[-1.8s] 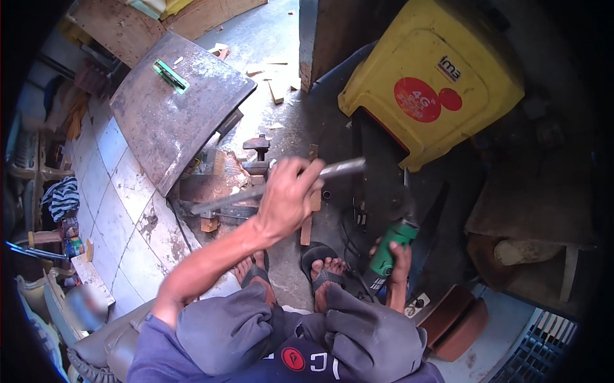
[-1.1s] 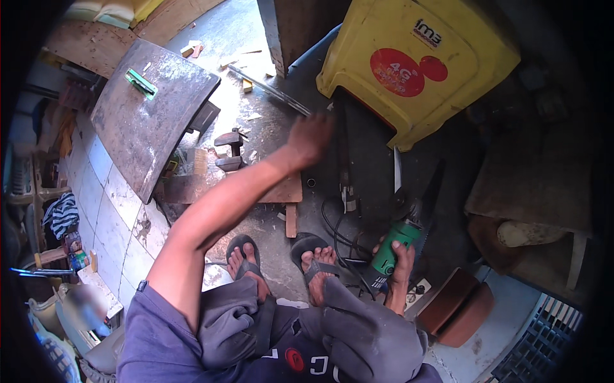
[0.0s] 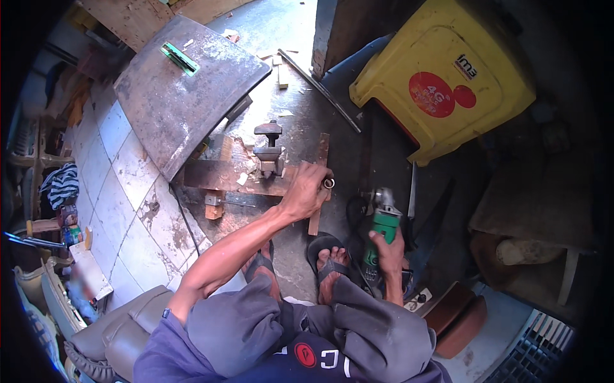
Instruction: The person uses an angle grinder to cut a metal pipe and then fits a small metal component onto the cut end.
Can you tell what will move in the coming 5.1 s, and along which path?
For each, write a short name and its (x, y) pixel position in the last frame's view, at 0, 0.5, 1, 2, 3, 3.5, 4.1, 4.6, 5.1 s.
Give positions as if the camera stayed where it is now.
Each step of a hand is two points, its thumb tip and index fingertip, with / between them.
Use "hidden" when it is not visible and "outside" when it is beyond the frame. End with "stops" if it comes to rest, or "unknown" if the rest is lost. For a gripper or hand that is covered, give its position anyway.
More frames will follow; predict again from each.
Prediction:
green angle grinder: (383, 230) (365, 209) (361, 205) (373, 223) (386, 221) (385, 212) (379, 205) (380, 198) (383, 187)
short metal tube piece: (329, 183) (329, 187) (332, 180) hidden (290, 163) (290, 163) (290, 163) hidden hidden
left hand: (324, 189)/(330, 173) (326, 197)/(322, 181) (321, 194)/(315, 183) (263, 162)/(267, 151) (349, 272)/(370, 253) (345, 260)/(369, 245) (348, 259)/(365, 240) (304, 155)/(300, 157) (294, 155)/(291, 155)
right hand: (374, 233)/(382, 225) (355, 226)/(379, 209) (357, 224)/(380, 204) (366, 228)/(377, 218) (387, 218)/(378, 213) (388, 208)/(372, 204) (387, 205)/(364, 203) (377, 193)/(373, 192) (382, 184)/(380, 184)

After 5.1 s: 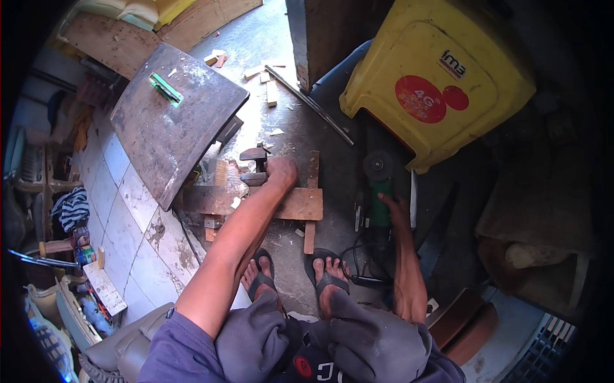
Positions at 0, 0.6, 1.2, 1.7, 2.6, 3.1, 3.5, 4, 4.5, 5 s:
green angle grinder: (381, 198) (383, 195) (388, 187) (382, 198) stops
short metal tube piece: hidden (252, 158) (260, 165) (293, 168) (297, 165) (270, 213) (266, 214) (271, 222) (264, 215) (256, 216)
metal vise on wooden base: (252, 180) (252, 180) (252, 180) (255, 189) (270, 222) (273, 222) stops
left hand: (289, 171)/(287, 171) (257, 161)/(255, 153) (256, 172)/(249, 159) (242, 187)/(236, 176) (277, 235)/(269, 208) (285, 231)/(274, 198) (285, 224)/(277, 202) (287, 221)/(281, 210) (286, 223)/(279, 206) (281, 215)/(273, 203)
right hand: (380, 194)/(379, 193) (384, 191)/(387, 184) (382, 193)/(399, 182) (303, 208)/(314, 181) (304, 169)/(301, 154) (288, 215)/(284, 198) (289, 219)/(281, 204) (294, 226)/(283, 191) (286, 218)/(289, 186) (320, 170)/(311, 199)

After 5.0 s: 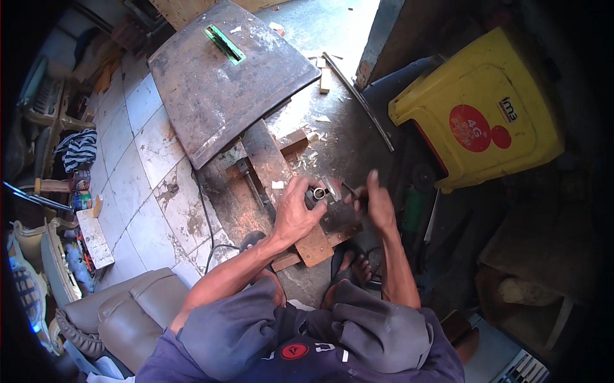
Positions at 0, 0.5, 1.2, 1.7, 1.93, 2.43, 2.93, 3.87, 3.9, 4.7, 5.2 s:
green angle grinder: (413, 206) (413, 206) (413, 206) (413, 206) (413, 206) (413, 206) (413, 206) (427, 216) (428, 217) (412, 222) (382, 203)
metal vise on wooden base: (311, 201) (312, 200) (311, 199) (313, 200) (313, 203) (316, 210) (315, 208) (330, 193) stops
left hand: (322, 199)/(316, 185) (324, 201)/(315, 186) (321, 200)/(312, 188) (329, 197)/(314, 188) (331, 197)/(315, 190) (317, 221)/(315, 190) (308, 220)/(311, 193) (398, 271)/(390, 219) (400, 274)/(394, 220) (370, 285)/(380, 241) (375, 295)/(387, 268)
right hand: (367, 166)/(346, 192) (357, 151)/(346, 177) (359, 164)/(347, 191) (349, 151)/(340, 173) (344, 160)/(342, 178) (350, 187)/(344, 193) (356, 207)/(359, 219) (413, 227)/(424, 206) (419, 230)/(424, 205) (427, 219)/(406, 193) (376, 231)/(399, 205)

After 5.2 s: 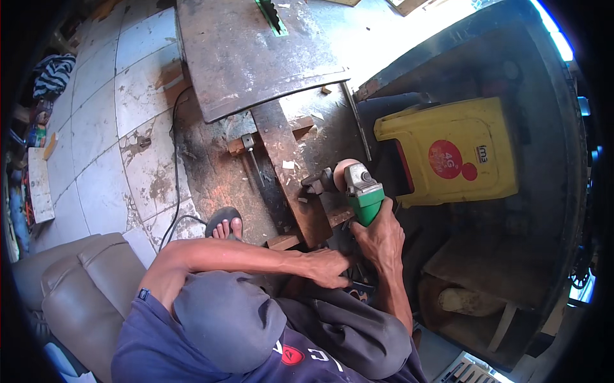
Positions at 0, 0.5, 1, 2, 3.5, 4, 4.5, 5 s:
left hand: (345, 284)/(353, 262) (338, 279)/(346, 265) (329, 288)/(324, 277) (326, 291)/(323, 276) (324, 291)/(323, 275) (322, 290)/(323, 272) stops

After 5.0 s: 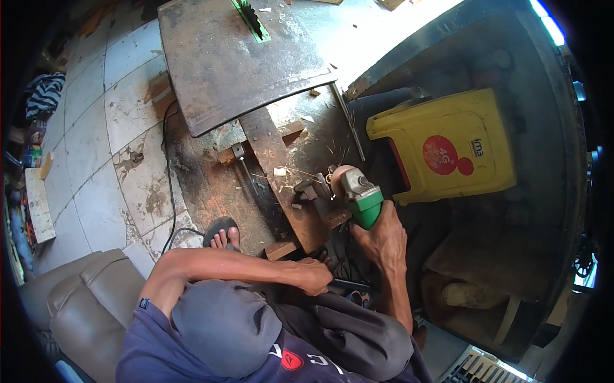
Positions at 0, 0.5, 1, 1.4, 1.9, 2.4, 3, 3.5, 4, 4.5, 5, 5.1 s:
green angle grinder: (365, 204) (362, 199) (364, 200) (360, 194) (367, 210) (385, 206) (390, 207) (386, 206) (386, 208) (382, 200) (347, 167) (343, 166)
right hand: (356, 223)/(378, 209) (357, 222)/(379, 208) (359, 223)/(380, 207) (356, 218)/(377, 201) (361, 227)/(383, 216) (375, 206)/(383, 203) (386, 202)/(382, 199) (384, 205)/(374, 199) (387, 207)/(368, 203) (372, 209)/(378, 192) (344, 181)/(352, 164) (340, 179)/(348, 163)

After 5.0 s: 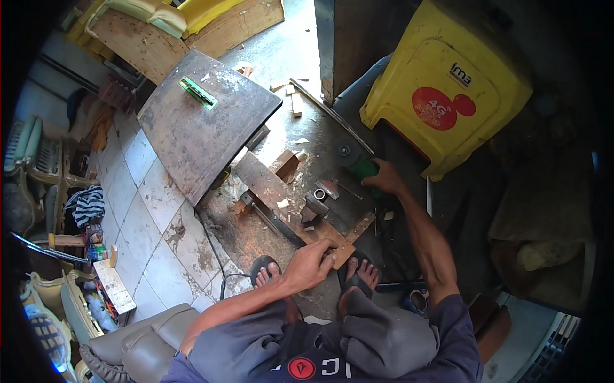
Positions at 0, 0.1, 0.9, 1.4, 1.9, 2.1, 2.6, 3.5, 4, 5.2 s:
long metal pipe: (333, 114) (333, 114) (333, 114) (333, 114) (333, 114) (333, 114) (343, 113) (377, 218) (332, 231) (319, 224)
metal vise on wooden base: (313, 208) (311, 208) (315, 208) (302, 223) stops
left hand: (336, 259)/(335, 248) (335, 260)/(335, 251) (324, 234)/(312, 223) (301, 236)/(290, 223) (300, 237)/(287, 228) (304, 239)/(292, 229) (302, 242)/(291, 228) (308, 237)/(293, 217) (316, 238)/(315, 209) (318, 237)/(318, 216)
right hand: (363, 184)/(369, 163) (359, 185)/(365, 164) (352, 201)/(351, 188) (344, 220)/(343, 211) (363, 195)/(364, 186) (384, 156)/(385, 147) (390, 141)/(388, 145) (403, 284)/(408, 274) (385, 278)/(388, 265) (379, 271)/(380, 259)

